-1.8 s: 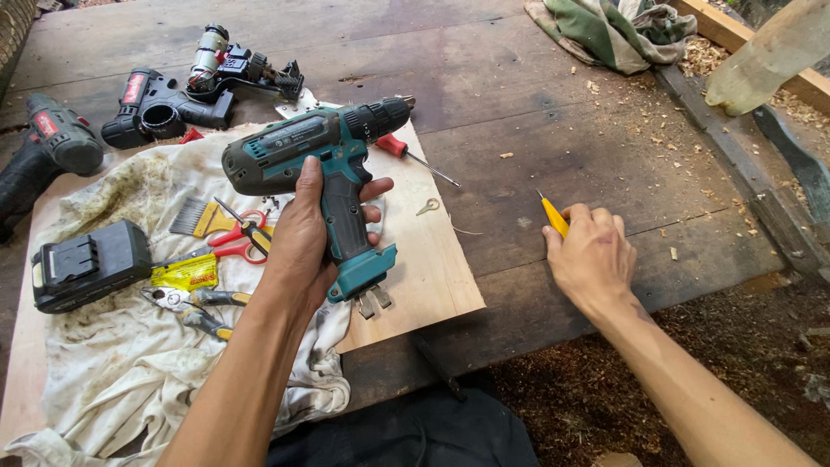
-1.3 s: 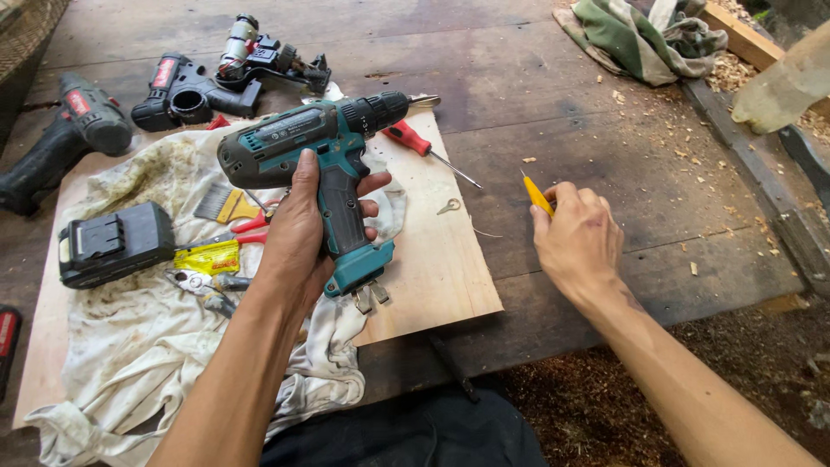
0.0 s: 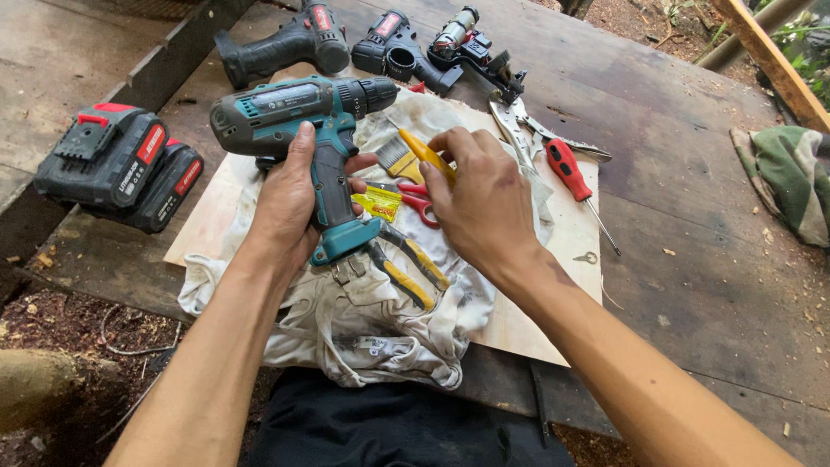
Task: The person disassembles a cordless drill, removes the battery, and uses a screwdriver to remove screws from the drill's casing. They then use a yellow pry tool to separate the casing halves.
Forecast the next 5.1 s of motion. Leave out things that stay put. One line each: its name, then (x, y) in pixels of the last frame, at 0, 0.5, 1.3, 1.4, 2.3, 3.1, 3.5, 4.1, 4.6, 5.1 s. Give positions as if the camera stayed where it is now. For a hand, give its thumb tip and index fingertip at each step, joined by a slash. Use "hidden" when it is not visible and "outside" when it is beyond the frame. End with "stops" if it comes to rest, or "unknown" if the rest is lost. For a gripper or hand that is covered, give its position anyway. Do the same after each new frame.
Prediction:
teal and black cordless drill: (322, 128) (344, 127) (351, 119) (348, 119) (348, 119) (348, 118) (348, 116) (354, 111) stops
small yellow screwdriver: (423, 150) (409, 169) (429, 177) (425, 176) (414, 160) (409, 153) (404, 155) (402, 153) (396, 154) (386, 154)
left hand: (304, 123)/(351, 141) (334, 124)/(365, 141) (346, 119)/(367, 133) (346, 120)/(366, 131) (348, 120)/(366, 135) stops
right hand: (424, 164)/(438, 150) (416, 177)/(420, 161) (426, 184)/(438, 166) (423, 180)/(432, 162) (423, 165)/(424, 142) (417, 166)/(411, 133) (425, 159)/(408, 142) (422, 164)/(399, 139) (403, 181)/(386, 139) (395, 162)/(400, 145)

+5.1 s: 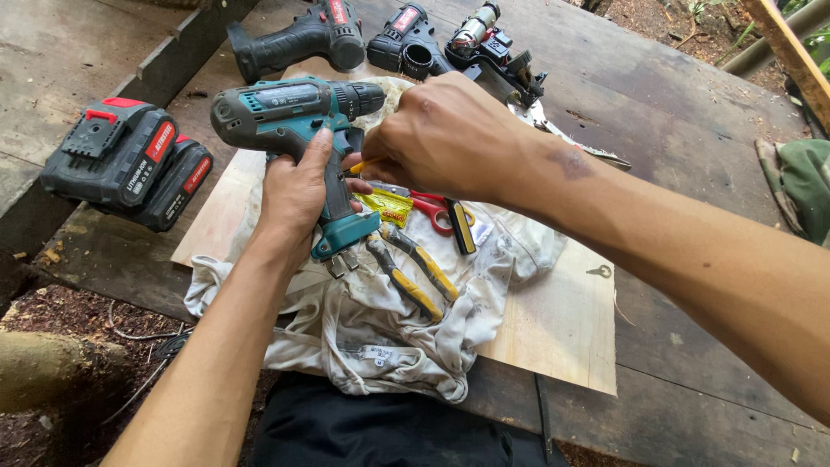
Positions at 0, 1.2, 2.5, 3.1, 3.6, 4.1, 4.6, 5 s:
small yellow screwdriver: (358, 169) (370, 167) (362, 165) (368, 157) (376, 159) (372, 158) (375, 159) (366, 160)
right hand: (367, 177)/(373, 158) (385, 186)/(358, 162) (378, 181)/(367, 164) (363, 166)/(357, 151) (389, 176)/(379, 148) (375, 175)/(372, 164) (380, 171)/(360, 163) (379, 160)/(360, 162)

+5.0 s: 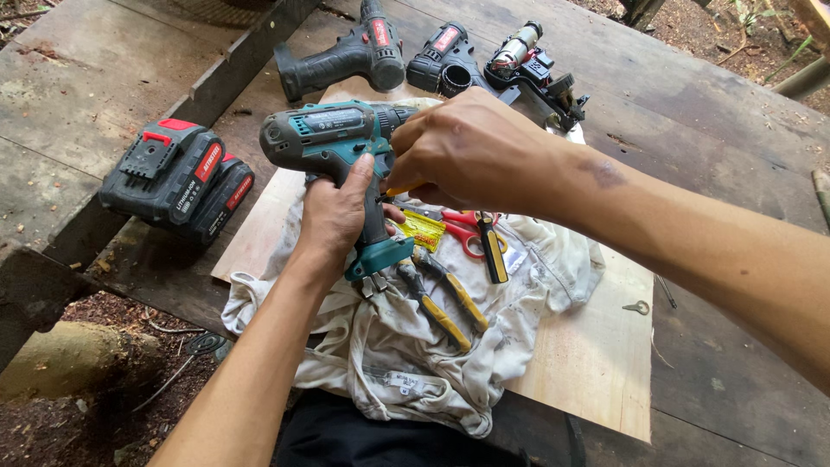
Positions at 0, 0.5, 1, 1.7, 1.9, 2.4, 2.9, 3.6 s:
right hand: (414, 190)/(395, 191) (393, 191)/(417, 188) (404, 199)/(399, 188) (405, 196)/(408, 171) (415, 190)/(409, 175) (393, 187)/(402, 172) (414, 197)/(398, 188) (415, 196)/(425, 183)

